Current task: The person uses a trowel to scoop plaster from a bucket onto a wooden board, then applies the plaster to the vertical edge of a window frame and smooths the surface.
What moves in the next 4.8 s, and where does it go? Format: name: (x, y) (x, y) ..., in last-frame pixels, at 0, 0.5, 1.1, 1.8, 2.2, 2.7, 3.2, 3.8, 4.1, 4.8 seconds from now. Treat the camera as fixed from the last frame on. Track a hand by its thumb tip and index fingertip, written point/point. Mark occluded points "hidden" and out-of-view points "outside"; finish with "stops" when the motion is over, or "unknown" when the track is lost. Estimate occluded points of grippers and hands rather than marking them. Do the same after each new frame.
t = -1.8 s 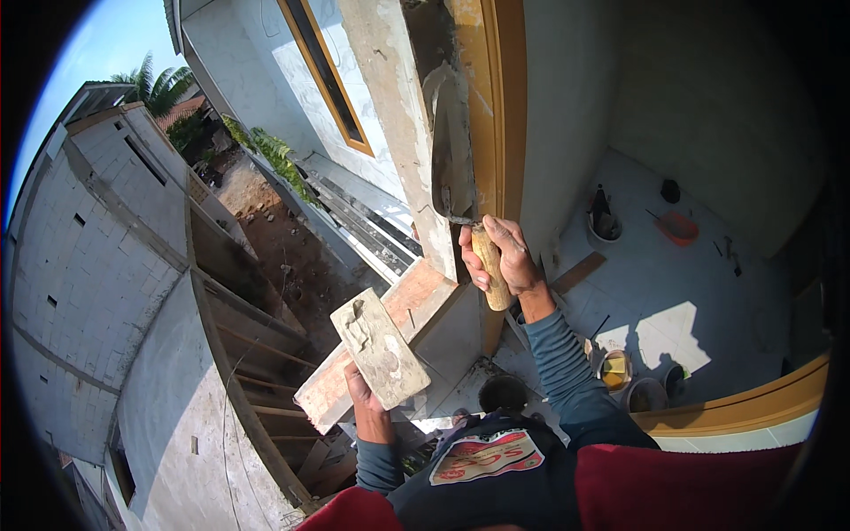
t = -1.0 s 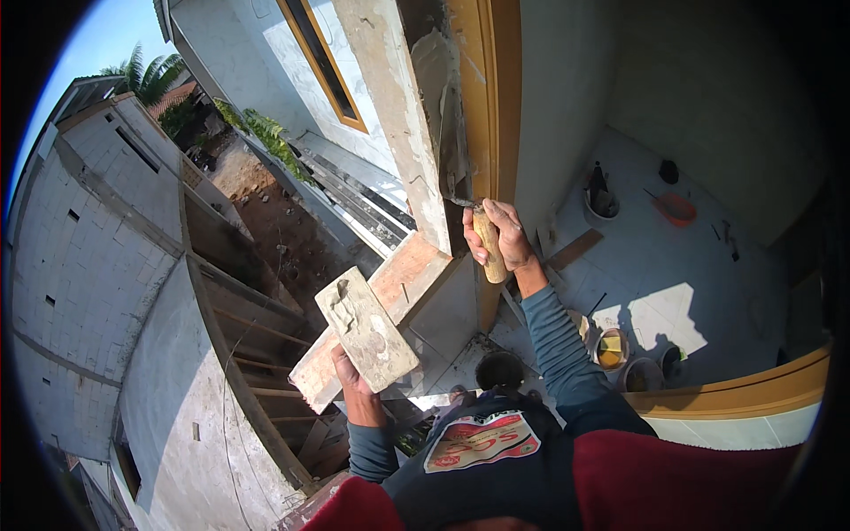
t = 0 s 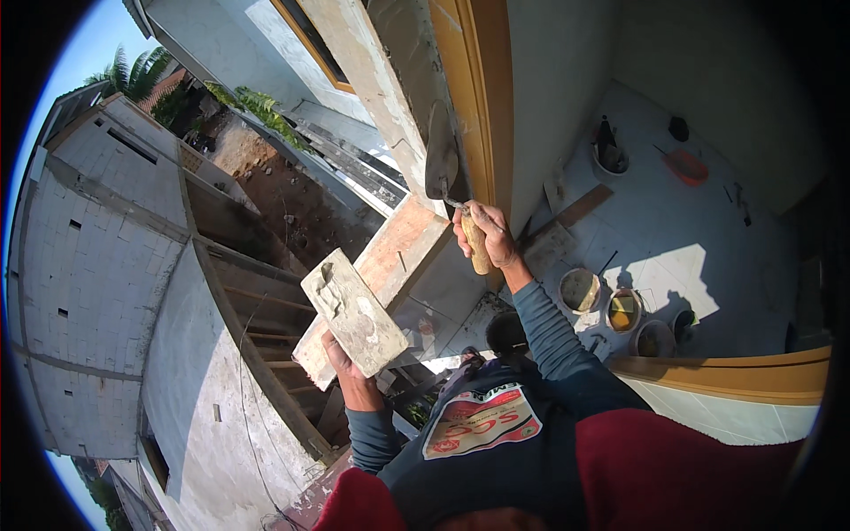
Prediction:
metal trowel with wooden handle: (444, 183) (443, 193) (437, 197) (420, 236) (426, 200) (428, 115) (414, 88) (457, 193) (450, 216) (451, 201)
rectangular wooden plaster board: (358, 310) (356, 312) (355, 312) (361, 307) (367, 305) (381, 295) (383, 296) (384, 301) (380, 303) (368, 308)
right hand: (477, 204)/(460, 222) (482, 210)/(463, 230) (471, 215)/(456, 235) (459, 250)/(445, 270) (466, 218)/(449, 240) (460, 127)/(437, 161) (462, 114)/(441, 148) (484, 208)/(467, 228) (474, 230)/(458, 249) (475, 217)/(460, 236)

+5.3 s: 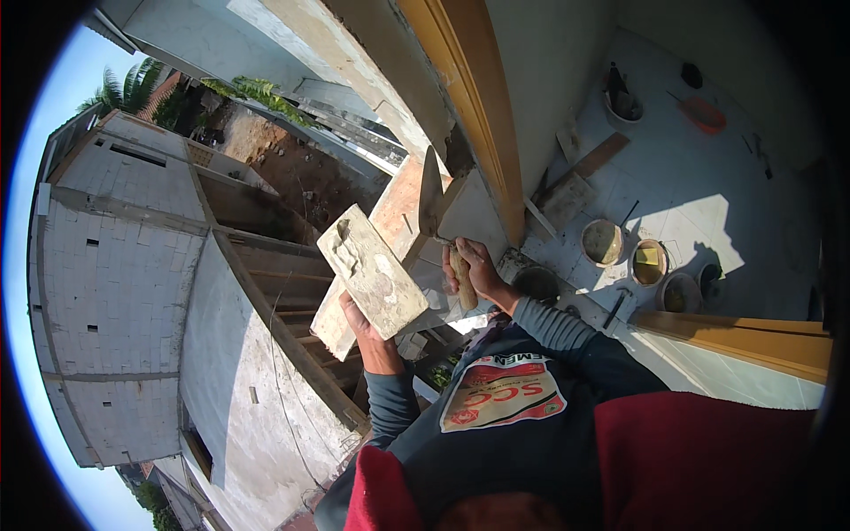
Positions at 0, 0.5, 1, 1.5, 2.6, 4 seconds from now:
metal trowel with wooden handle: (430, 223) (439, 155) (436, 204) (503, 239) outside (466, 282)
rectangular wooden plaster board: (372, 272) (373, 274) (375, 276) (419, 232) (398, 281) (377, 276)
right hand: (461, 238)/(449, 258) (470, 167)/(457, 189) (463, 218)/(451, 237) (534, 261)/(531, 244) (418, 37)/(402, 37) (506, 263)/(519, 286)

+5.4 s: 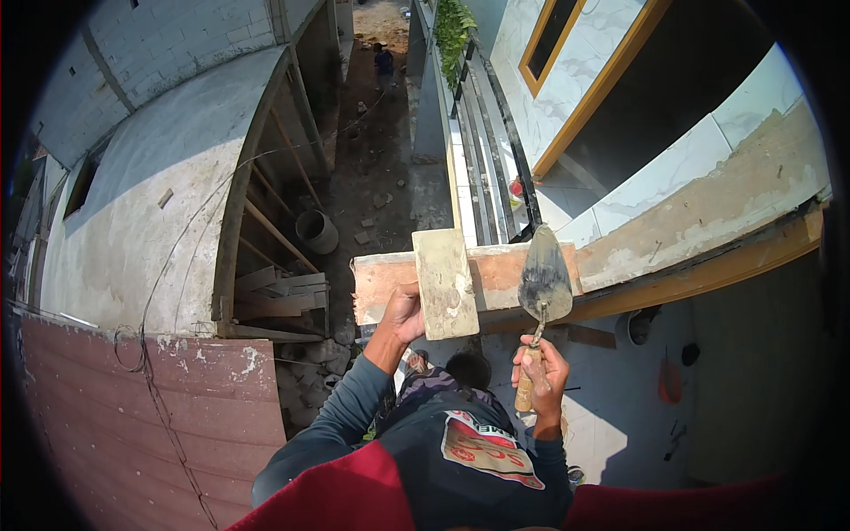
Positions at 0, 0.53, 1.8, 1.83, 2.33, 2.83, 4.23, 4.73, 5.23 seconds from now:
metal trowel with wooden handle: (546, 300) (517, 302) (514, 106) (511, 104) (494, 92) (525, 266) (750, 241) (665, 250) (676, 242)
rectangular wooden plaster board: (445, 284) (456, 285) (426, 263) (425, 263) (428, 263) (439, 266) (432, 273) (405, 279) (401, 275)
left hand: (425, 284)/(450, 273) (435, 281)/(466, 274) (406, 266)/(429, 251) (406, 266)/(429, 251) (408, 263)/(433, 252) (420, 267)/(443, 257) (406, 274)/(436, 261) (383, 280)/(405, 257) (383, 277)/(406, 259)
right hand: (527, 355)/(525, 337) (509, 346)/(521, 330) (471, 145)/(481, 154) (470, 144)/(479, 152) (461, 136)/(473, 140) (509, 325)/(520, 304) (726, 292)/(716, 257) (661, 308)/(639, 287) (683, 296)/(658, 273)

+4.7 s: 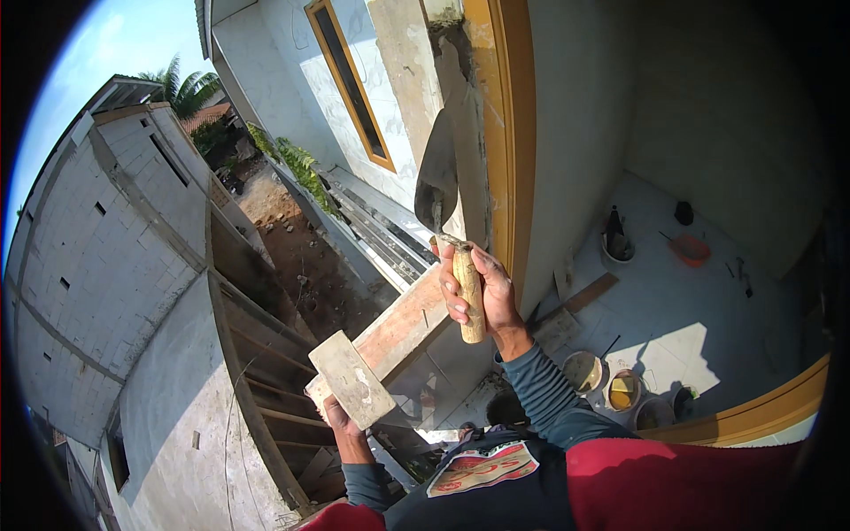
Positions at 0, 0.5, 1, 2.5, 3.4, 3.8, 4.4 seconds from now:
metal trowel with wooden handle: (437, 212) (444, 197) (443, 163) (457, 201) (461, 218) (453, 202) (453, 293)
right hand: (483, 245)/(450, 252) (493, 217)/(459, 228) (498, 179)/(460, 191) (503, 214)/(474, 229) (493, 247)/(471, 257) (492, 244)/(464, 249) (473, 317)/(454, 323)

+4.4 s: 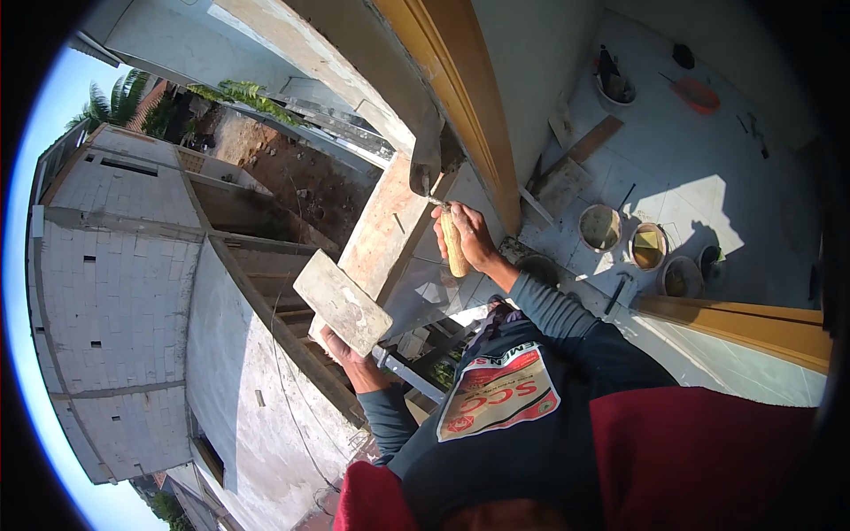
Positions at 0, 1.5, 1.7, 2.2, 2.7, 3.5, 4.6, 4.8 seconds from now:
metal trowel with wooden handle: (425, 183) (467, 189) (463, 204) (457, 250) (523, 256) (615, 263) (588, 257) (596, 259)
rectangular wooden plaster board: (341, 303) (376, 285) (377, 287) (374, 286) (394, 279) (509, 276) (513, 300) (520, 285)
left hand: (326, 319)/(334, 288) (360, 300)/(370, 274) (359, 301)/(370, 275) (359, 298)/(369, 271) (379, 294)/(388, 269) (495, 277)/(504, 266) (498, 293)/(506, 299) (505, 279)/(512, 282)
right hand: (455, 205)/(437, 216) (498, 206)/(484, 219) (487, 220)/(473, 234) (492, 269)/(467, 288) (553, 274)/(533, 288) (607, 290)/(614, 290) (594, 262)/(591, 265) (603, 269)/(598, 272)

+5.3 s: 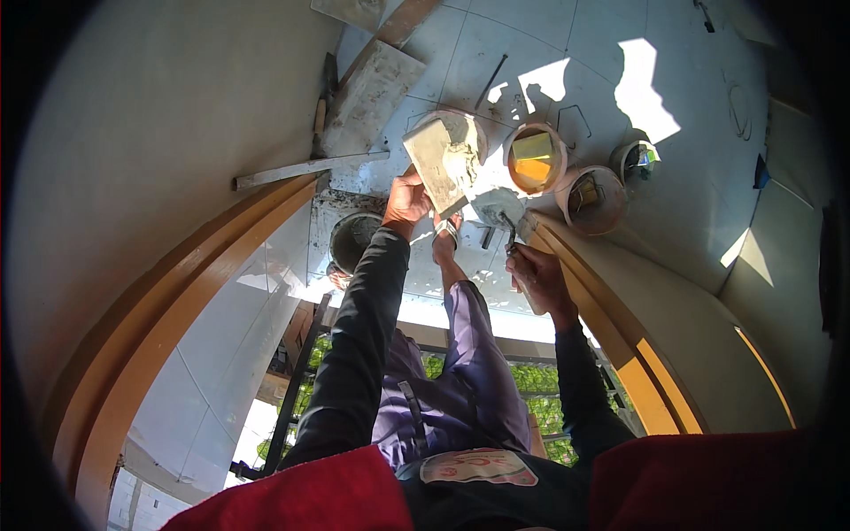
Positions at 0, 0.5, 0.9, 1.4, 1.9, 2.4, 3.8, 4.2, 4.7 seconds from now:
metal trowel with wooden handle: (505, 219) (538, 331) outside outside outside outside (117, 517) outside outside
rectangular wooden plaster board: (440, 166) (422, 203) (248, 464) outside outside outside (180, 483) stops
left hand: (422, 170)/(434, 156) (395, 214)/(423, 191) (223, 467)/(228, 446) outside/(175, 527) outside outside (179, 498)/(157, 463) stops
right hand: (509, 262)/(505, 254) (524, 399)/(542, 367) outside/(511, 529) outside outside outside outside/(160, 517) outside outside

